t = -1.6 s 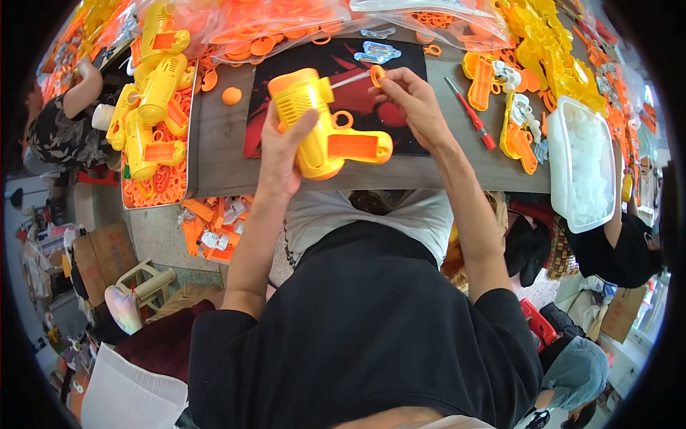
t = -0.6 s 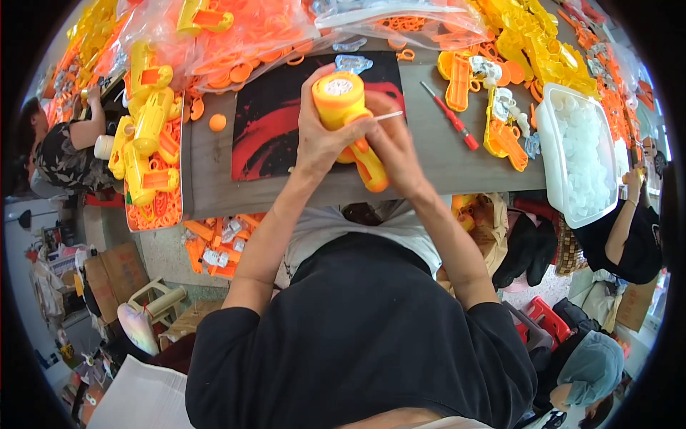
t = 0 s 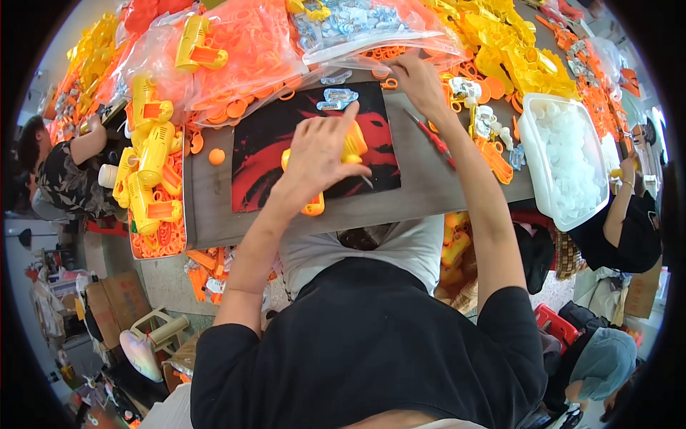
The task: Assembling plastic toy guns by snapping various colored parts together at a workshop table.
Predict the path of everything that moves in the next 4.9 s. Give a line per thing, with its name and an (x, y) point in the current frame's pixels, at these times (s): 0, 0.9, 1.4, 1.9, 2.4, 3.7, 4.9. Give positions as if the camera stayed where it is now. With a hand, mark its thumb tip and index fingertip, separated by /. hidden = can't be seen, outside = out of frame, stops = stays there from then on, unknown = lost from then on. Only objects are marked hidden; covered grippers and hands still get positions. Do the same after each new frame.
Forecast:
blue printed label piece: (332, 105) (332, 105) (332, 105) (332, 105) (334, 100) (335, 145) (327, 149)
left hand: (362, 170)/(351, 106) (327, 173)/(320, 139) (340, 168)/(328, 136) (331, 156)/(330, 142) (308, 165)/(305, 147) (321, 156)/(321, 139) (322, 159)/(317, 145)
right hand: (395, 69)/(393, 63) (380, 112)/(381, 105) (346, 143)/(342, 138) (339, 140)/(341, 132) (340, 105)/(347, 94) (351, 140)/(362, 134) (342, 136)/(343, 120)

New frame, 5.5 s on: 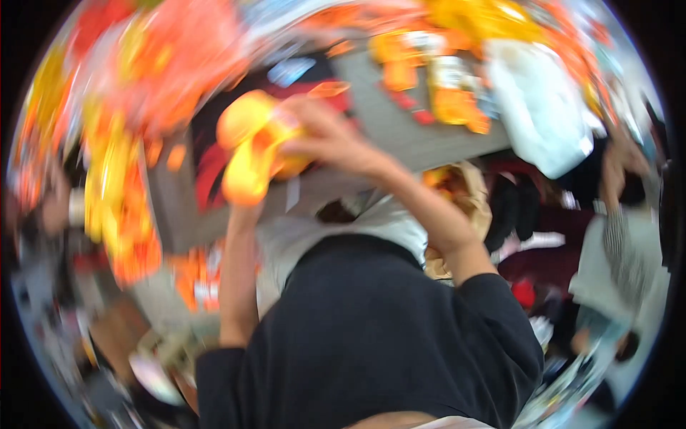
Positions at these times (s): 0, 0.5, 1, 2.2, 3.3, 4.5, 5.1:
yellow toy gun with orange muzzle: (259, 142) (289, 137) (281, 146) (310, 131) (289, 139) (298, 135) (299, 135)
orange oval trim piece: (330, 89) (308, 95) hidden hidden hidden hidden hidden
blue printed label piece: (285, 82) (285, 82) (285, 82) (285, 82) (286, 68) (292, 123) (288, 125)
left hand: (266, 157)/(255, 132) (276, 149)/(271, 111) (274, 135)/(274, 115) (299, 128)/(294, 109) (290, 74)/(280, 58) (282, 136)/(276, 123) (281, 136)/(277, 123)
right hand: (287, 145)/(278, 116) (314, 97)/(319, 93) (284, 117)/(283, 116) (358, 28)/(361, 23) (303, 67)/(305, 63) (309, 109)/(316, 110) (307, 128)/(281, 128)

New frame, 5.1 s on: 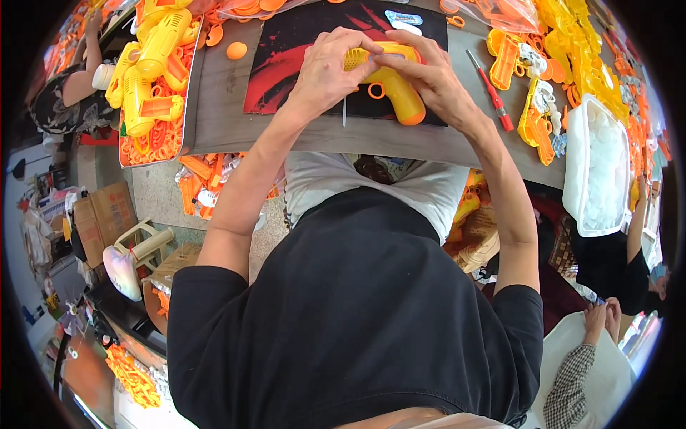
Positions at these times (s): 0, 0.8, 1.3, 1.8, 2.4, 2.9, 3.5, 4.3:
yellow toy gun with orange muzzle: (388, 75) (388, 78) (386, 78) (413, 157) hidden hidden hidden hidden
blue printed label piece: (391, 58) (385, 58) (381, 60) (437, 175) hidden hidden hidden hidden
yellow and orange gun body with white mechanism: (539, 118) (539, 118) (539, 118) (539, 118) (539, 118) (535, 116) (538, 103) (379, 68)
left hand: (372, 66)/(373, 51) (370, 75)/(388, 61) (365, 74)/(381, 64) (413, 180)/(427, 135) (424, 179)/(442, 161) (413, 139)/(423, 125) (509, 105)/(505, 89) (346, 75)/(334, 32)
right hand: (404, 72)/(379, 58) (405, 57)/(398, 48) (395, 59)/(395, 49) (420, 187)/(446, 137) (485, 212)/(503, 215) (520, 146)/(550, 117) (522, 138)/(552, 115) (512, 43)/(509, 35)

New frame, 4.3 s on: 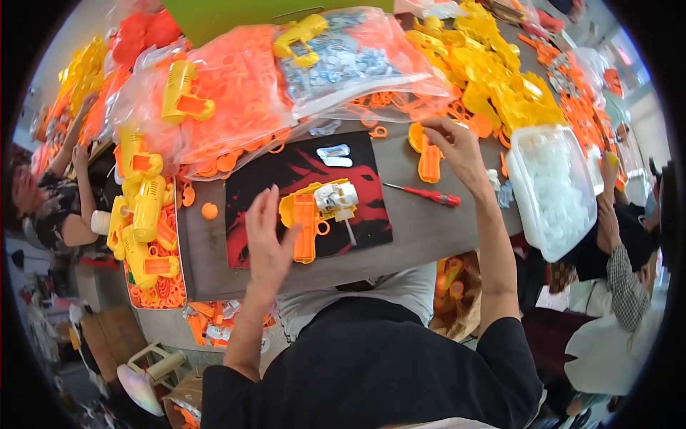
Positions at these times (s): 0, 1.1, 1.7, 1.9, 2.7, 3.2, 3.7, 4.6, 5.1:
yellow gun half shell: hidden (481, 66) (241, 236) (314, 213) (322, 204) (331, 202) (326, 206) stops
left hand: (298, 224)/(278, 190) (325, 254)/(307, 215) (265, 240)/(239, 199) (311, 229)/(309, 177) (315, 219)/(332, 182) (322, 223)/(340, 184) (322, 219)/(335, 185) (320, 223)/(337, 188) (318, 224)/(334, 190)
right hand: (428, 130)/(424, 121) (496, 70)/(483, 63) (362, 259)/(352, 251) (385, 211)/(379, 192) (332, 216)/(334, 179) (339, 217)/(345, 187) (349, 218)/(347, 184) stops

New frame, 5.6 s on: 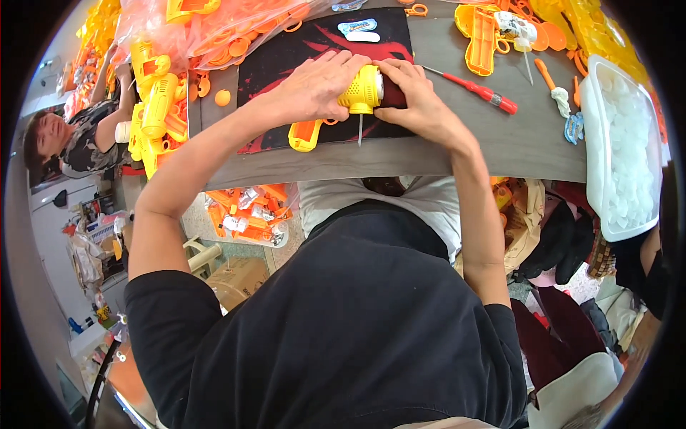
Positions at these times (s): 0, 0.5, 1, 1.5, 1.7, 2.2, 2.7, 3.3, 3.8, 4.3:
yellow and orange gun body with white mechanism: (334, 105) (363, 102) (361, 95) (351, 96) (356, 87) (334, 70) (327, 75) (286, 77) (315, 82) (280, 95)
yellow gun half shell: (356, 88) (349, 119) (336, 112) (325, 118) (331, 112) (308, 89) (305, 95) (268, 91) (296, 87) (269, 100)
red screwdriver: (478, 90) (478, 90) (478, 90) (478, 90) (478, 90) (478, 90) (478, 90) (455, 80) (494, 75) (488, 83)
left hand: (339, 109)/(365, 64) (329, 137)/(319, 49) (349, 127)/(331, 75) (320, 138)/(290, 81) (313, 128)/(293, 65) (307, 99)/(289, 42) (301, 110)/(284, 30) (302, 94)/(273, 33) (326, 106)/(306, 43) (279, 86)/(272, 48)
right hand: (377, 109)/(376, 62) (390, 138)/(392, 83) (337, 122)/(338, 65) (356, 104)/(358, 56) (359, 127)/(371, 53) (385, 127)/(388, 75) (392, 113)/(392, 70) (453, 104)/(457, 77) (516, 64)/(516, 51) (478, 6)/(477, 2)

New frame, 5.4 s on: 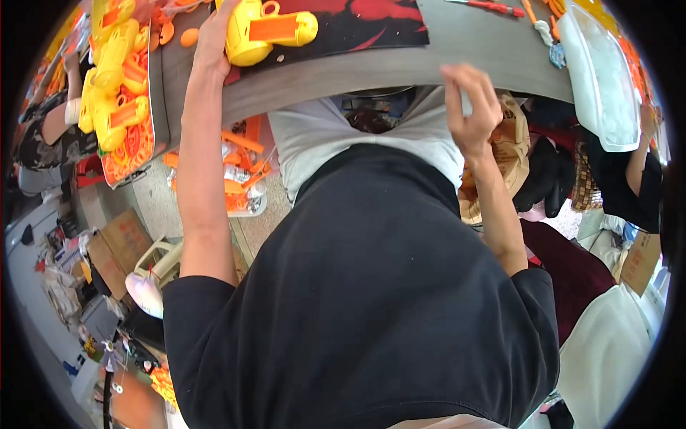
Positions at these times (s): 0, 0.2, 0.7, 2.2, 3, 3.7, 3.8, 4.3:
yellow and orange gun body with white mechanism: (266, 28) (265, 30) (265, 35) (263, 26) outside outside stops
yellow gun half shell: (255, 36) (256, 37) (254, 43) (254, 29) outside outside stops
orange muzzle ring: hidden hidden hidden outside (385, 8) outside outside outside
left hand: outside/(249, 1) outside outside outside/(253, 2) outside outside outside outside
right hand: (439, 71)/(434, 61) (407, 102)/(404, 92) (348, 85)/(345, 70) outside (388, 23)/outside outside outside outside

